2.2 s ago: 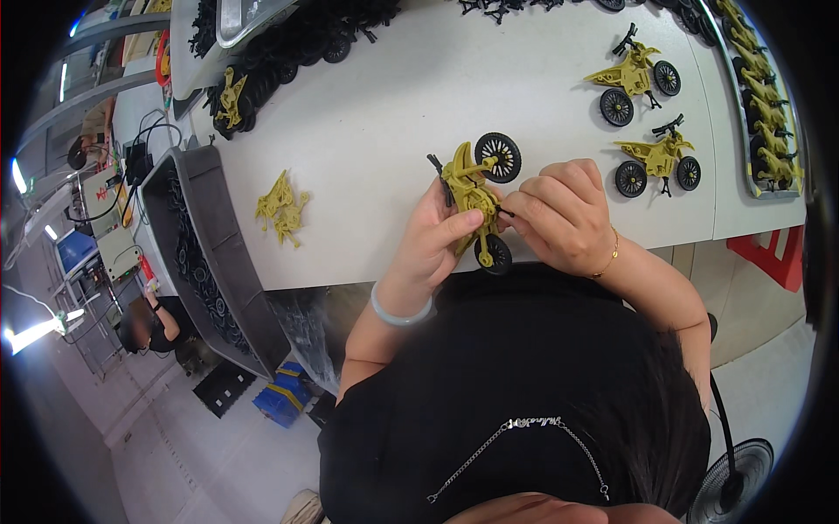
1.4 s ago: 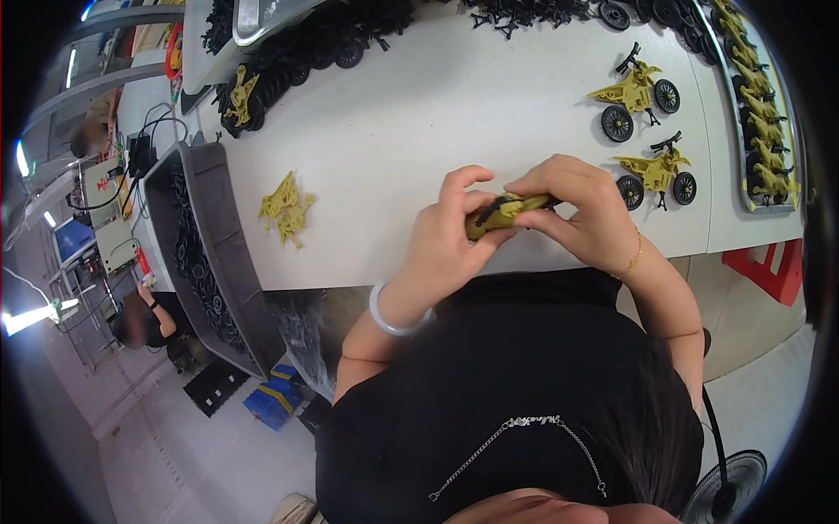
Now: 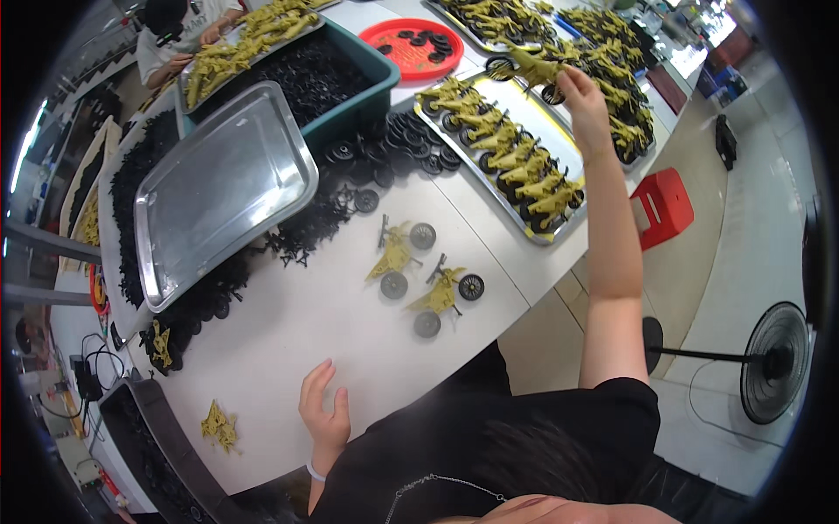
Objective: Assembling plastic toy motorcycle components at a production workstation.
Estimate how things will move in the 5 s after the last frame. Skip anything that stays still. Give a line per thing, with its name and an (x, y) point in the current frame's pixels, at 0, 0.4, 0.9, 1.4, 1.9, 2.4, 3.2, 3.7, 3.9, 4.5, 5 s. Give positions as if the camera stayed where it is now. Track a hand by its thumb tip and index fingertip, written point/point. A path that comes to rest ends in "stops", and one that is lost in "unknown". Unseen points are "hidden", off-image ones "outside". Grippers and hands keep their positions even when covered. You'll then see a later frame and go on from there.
yellow toy motorcycle: (531, 69) (502, 80) (505, 91) hidden hidden hidden hidden hidden hidden hidden hidden
yellow toy motorcycle: (397, 255) (397, 255) (397, 255) (397, 255) (369, 274) (342, 298) (349, 331) (346, 353) (345, 354) (347, 353) (344, 376)
yellow motorcycle body half-shell: (219, 424) (219, 424) (219, 424) (222, 412) (294, 370) (304, 384) (292, 396) (348, 358) (349, 358) (349, 356) (348, 377)
left hand: (346, 392)/(333, 369) (336, 402)/(322, 391) (333, 392)/(319, 380) (217, 424)/(207, 406) (298, 384)/(278, 369) (306, 413)/(301, 388) (300, 412)/(282, 394) (354, 373)/(332, 355) (355, 374)/(332, 357) (351, 373)/(332, 355) (350, 392)/(339, 356)
right hand: (554, 79)/(548, 72) (510, 71)/(510, 76) (509, 66)/(508, 65) (511, 187)/(498, 176) (398, 261)/(384, 239) (373, 316)/(357, 299) (365, 360)/(369, 349) (375, 358)/(380, 359) (373, 362)/(379, 363) (373, 362)/(375, 362) (375, 378)/(369, 372)

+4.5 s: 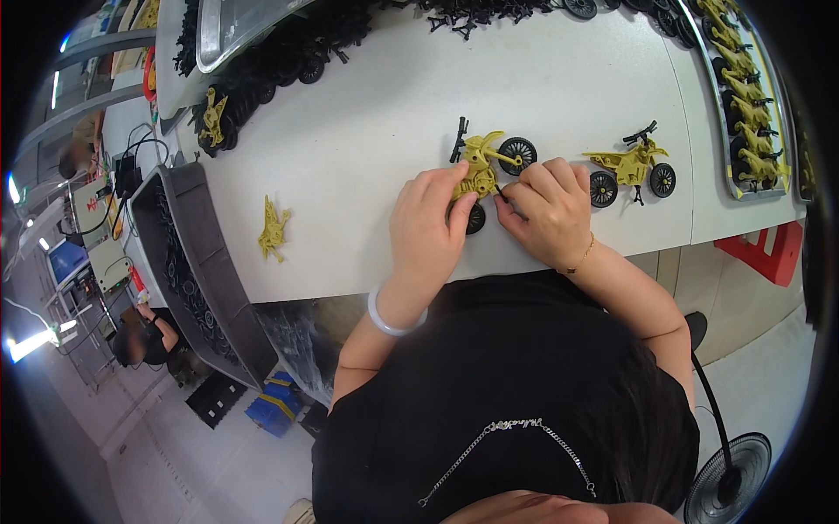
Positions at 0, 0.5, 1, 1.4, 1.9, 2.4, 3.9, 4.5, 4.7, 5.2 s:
yellow toy motorcycle: (482, 173) (473, 206) (471, 207) (468, 211) (469, 211) (481, 216) hidden hidden hidden hidden
yellow toy motorcycle: (632, 166) (632, 166) (632, 166) (632, 166) (632, 166) (632, 166) (632, 166) (632, 166) (632, 166) (587, 155)
yellow motorcycle body half-shell: (477, 177) (471, 206) (467, 208) (464, 212) (465, 212) (472, 217) hidden hidden hidden hidden
yellow motorcycle body half-shell: (273, 229) (273, 229) (273, 229) (273, 229) (273, 229) (273, 229) (273, 229) (270, 232) (290, 217) (391, 182)
left hand: (475, 201)/(460, 168) (475, 232)/(471, 174) (478, 228)/(475, 182) (475, 227)/(470, 186) (477, 223)/(471, 188) (491, 228)/(470, 188) (442, 236)/(424, 210) (288, 236)/(267, 210) (298, 226)/(281, 201) (365, 204)/(328, 176)
right hand: (506, 198)/(514, 201) (512, 226)/(515, 216) (511, 233)/(504, 214) (517, 243)/(501, 218) (517, 243)/(502, 220) (520, 248)/(521, 219) unknown

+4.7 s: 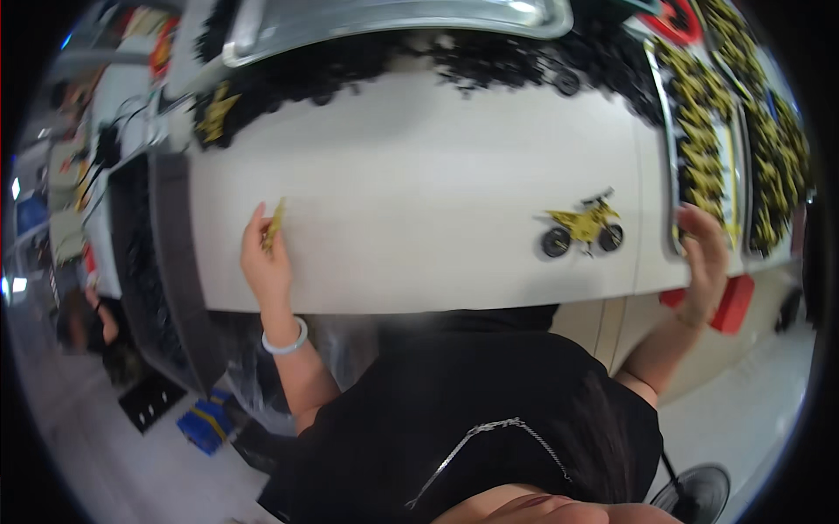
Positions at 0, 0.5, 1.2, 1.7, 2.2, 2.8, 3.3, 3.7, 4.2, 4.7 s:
yellow toy motorcycle: (583, 227) (553, 212) (516, 209) (489, 220) (484, 227) (473, 249) (468, 255) stops
yellow motorcycle body half-shell: (273, 228) (377, 212) (409, 202) (483, 224) (474, 226) (466, 248) (463, 254) stops
left hand: (277, 238)/(266, 210) (350, 229)/(321, 196) (402, 235)/(401, 201) (470, 245)/(472, 221) (470, 239)/(462, 212) (472, 262)/(476, 222) (479, 265)/(475, 238) (481, 274)/(483, 246) stops
right hand: (690, 235)/(693, 205) (575, 205)/(583, 183) (522, 240)/(531, 244) (495, 252)/(505, 256) (497, 252)/(504, 252) (504, 278)/(502, 267) (491, 283)/(496, 273) (503, 290)/(495, 278) stops

